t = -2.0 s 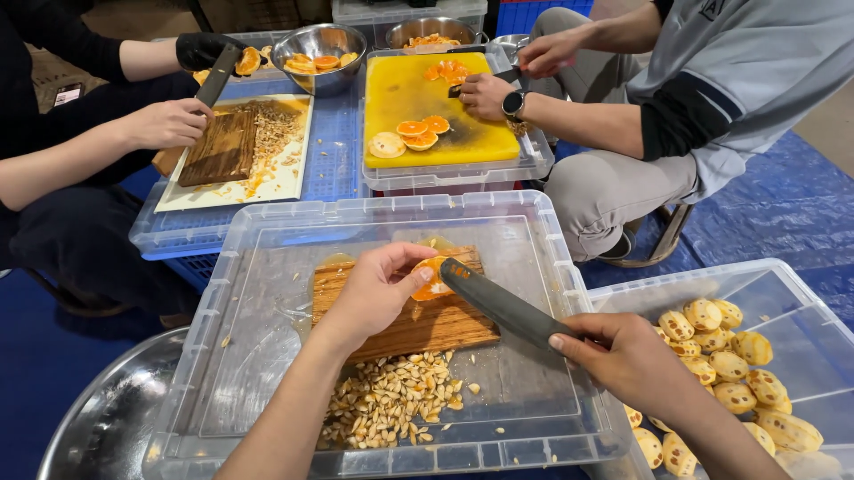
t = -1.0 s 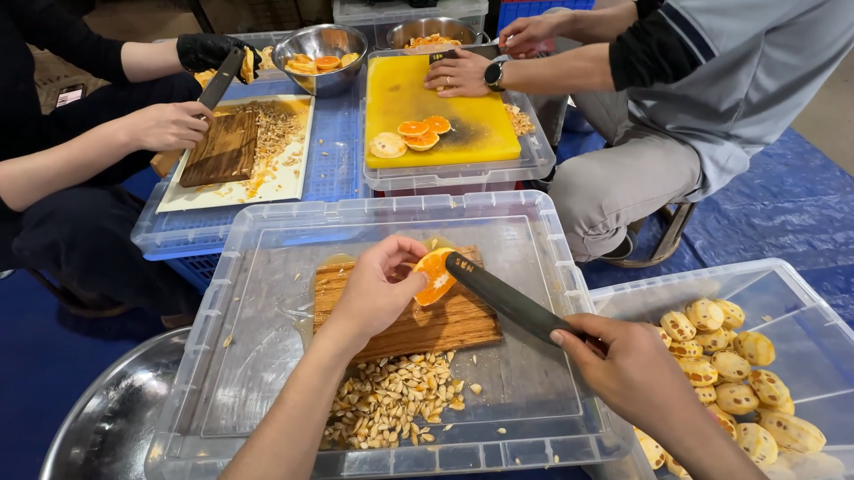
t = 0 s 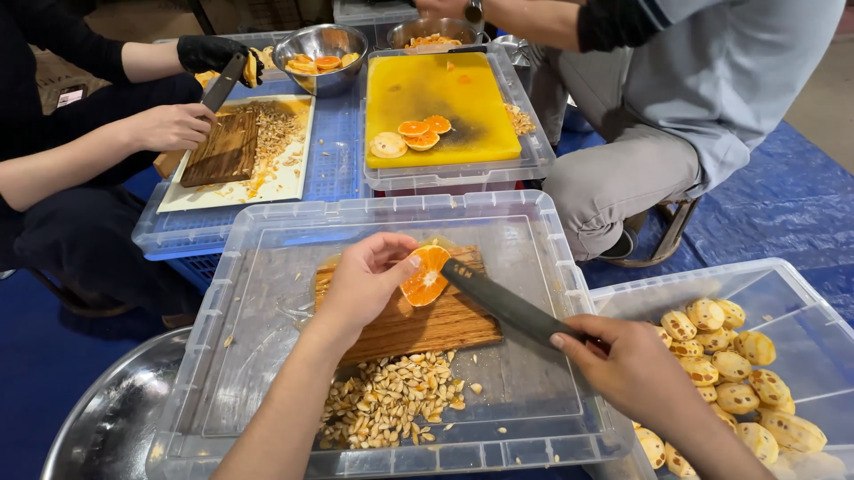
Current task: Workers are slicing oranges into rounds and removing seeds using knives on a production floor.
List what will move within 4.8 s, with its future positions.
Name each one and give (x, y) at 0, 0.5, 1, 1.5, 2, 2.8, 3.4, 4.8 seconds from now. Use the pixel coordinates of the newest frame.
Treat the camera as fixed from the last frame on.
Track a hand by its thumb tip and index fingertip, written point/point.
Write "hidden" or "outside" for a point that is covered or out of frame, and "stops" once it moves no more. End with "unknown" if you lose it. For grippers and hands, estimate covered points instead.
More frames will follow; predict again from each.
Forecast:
black-bladed knife with pink handle: (535, 323) (531, 323) (535, 317) (537, 318) (539, 318) (562, 305) (526, 319) (538, 315)
round orange slice: (426, 275) (428, 273) (438, 273) (441, 272) (446, 272) (427, 270) (426, 272) (433, 288)
left hand: (420, 261)/(423, 250) (413, 277)/(434, 247) (423, 272)/(435, 249) (427, 270)/(436, 251) (439, 276)/(445, 254) (422, 270)/(426, 252) (418, 262)/(425, 246) (424, 275)/(437, 264)
right hand: (559, 340)/(555, 351) (557, 341)/(549, 335) (557, 334)/(553, 320) (557, 335)/(556, 323) (561, 336)/(557, 325) (587, 327)/(582, 321) (545, 333)/(541, 333) (560, 330)/(556, 320)

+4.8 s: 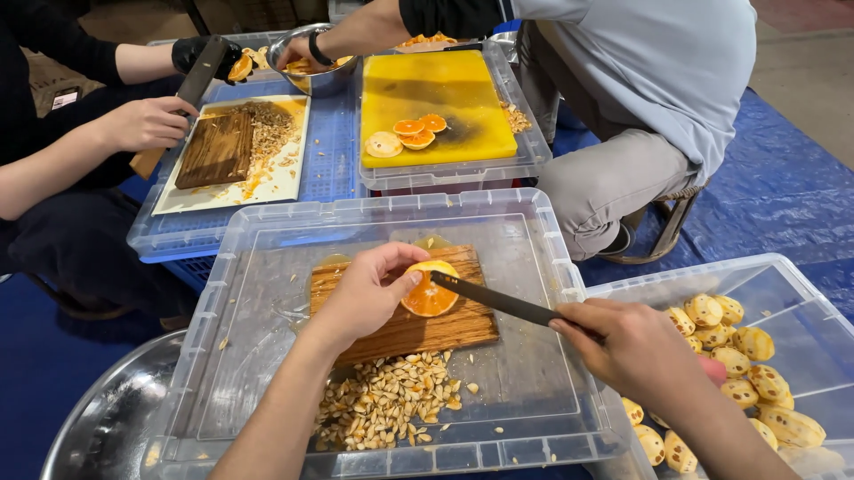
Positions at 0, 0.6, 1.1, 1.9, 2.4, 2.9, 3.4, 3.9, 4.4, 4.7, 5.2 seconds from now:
black-bladed knife with pink handle: (534, 313) (533, 314) (532, 318) (535, 320) (541, 316) (535, 316) (518, 326) (511, 328) (515, 333) (515, 332) (522, 327)
round orange slice: (428, 288) (426, 282) (427, 284) (430, 291) (407, 282) (408, 273) (412, 279) (415, 281) stops
left hand: (419, 274)/(432, 264) (416, 267)/(422, 256) (420, 270)/(423, 258) (423, 276)/(435, 262) (392, 277)/(405, 252) (406, 260)/(413, 260) (406, 266)/(412, 267) (412, 272)/(423, 275) (403, 273)/(418, 272) (406, 282)/(425, 278) (411, 278)/(421, 274)
right hand: (556, 328)/(553, 317) (556, 328)/(550, 317) (557, 335)/(550, 328) (560, 334)/(550, 337) (566, 331)/(561, 324) (559, 333)/(550, 324) (537, 342)/(533, 341) (532, 344)/(530, 342) (536, 351)/(533, 344) (534, 350)/(531, 343) (543, 346)/(539, 347)

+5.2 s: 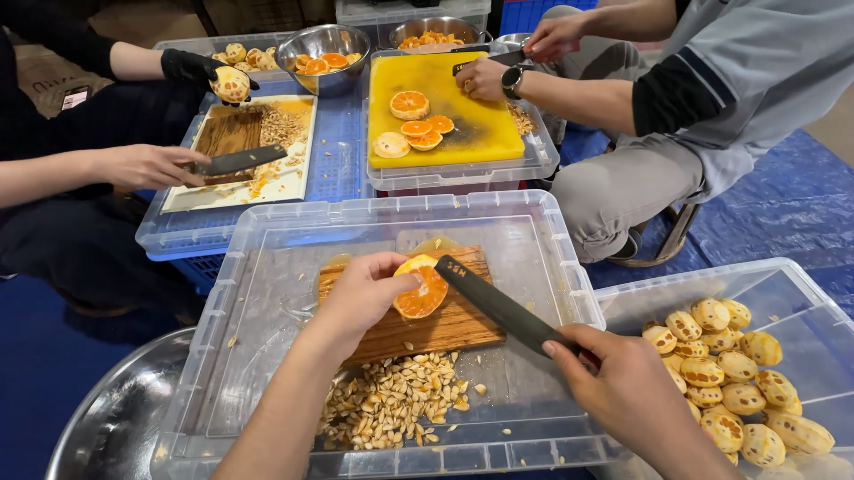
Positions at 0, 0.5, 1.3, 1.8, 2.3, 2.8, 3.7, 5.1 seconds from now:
left hand: (419, 279)/(429, 275) (425, 279)/(427, 278) (422, 279)/(421, 257) (417, 270)/(416, 258) (427, 271)/(424, 264) stops
right hand: (551, 349)/(547, 350) (548, 350)/(542, 350) (550, 352)/(547, 357) (545, 354)/(543, 366) (546, 351)/(547, 366) (551, 353)/(550, 365) (561, 342)/(553, 336) (568, 342)/(561, 336)

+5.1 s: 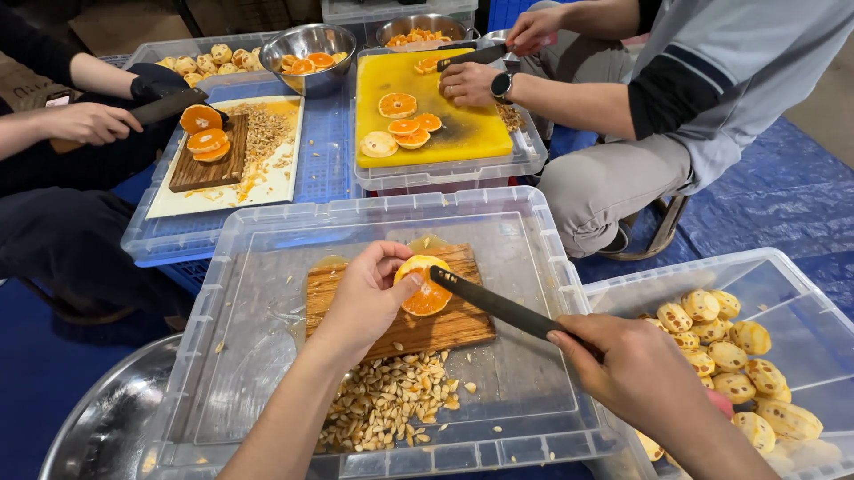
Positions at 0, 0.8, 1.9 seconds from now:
left hand: (420, 275)/(417, 260) (421, 283)/(420, 264) (401, 263)/(396, 254)

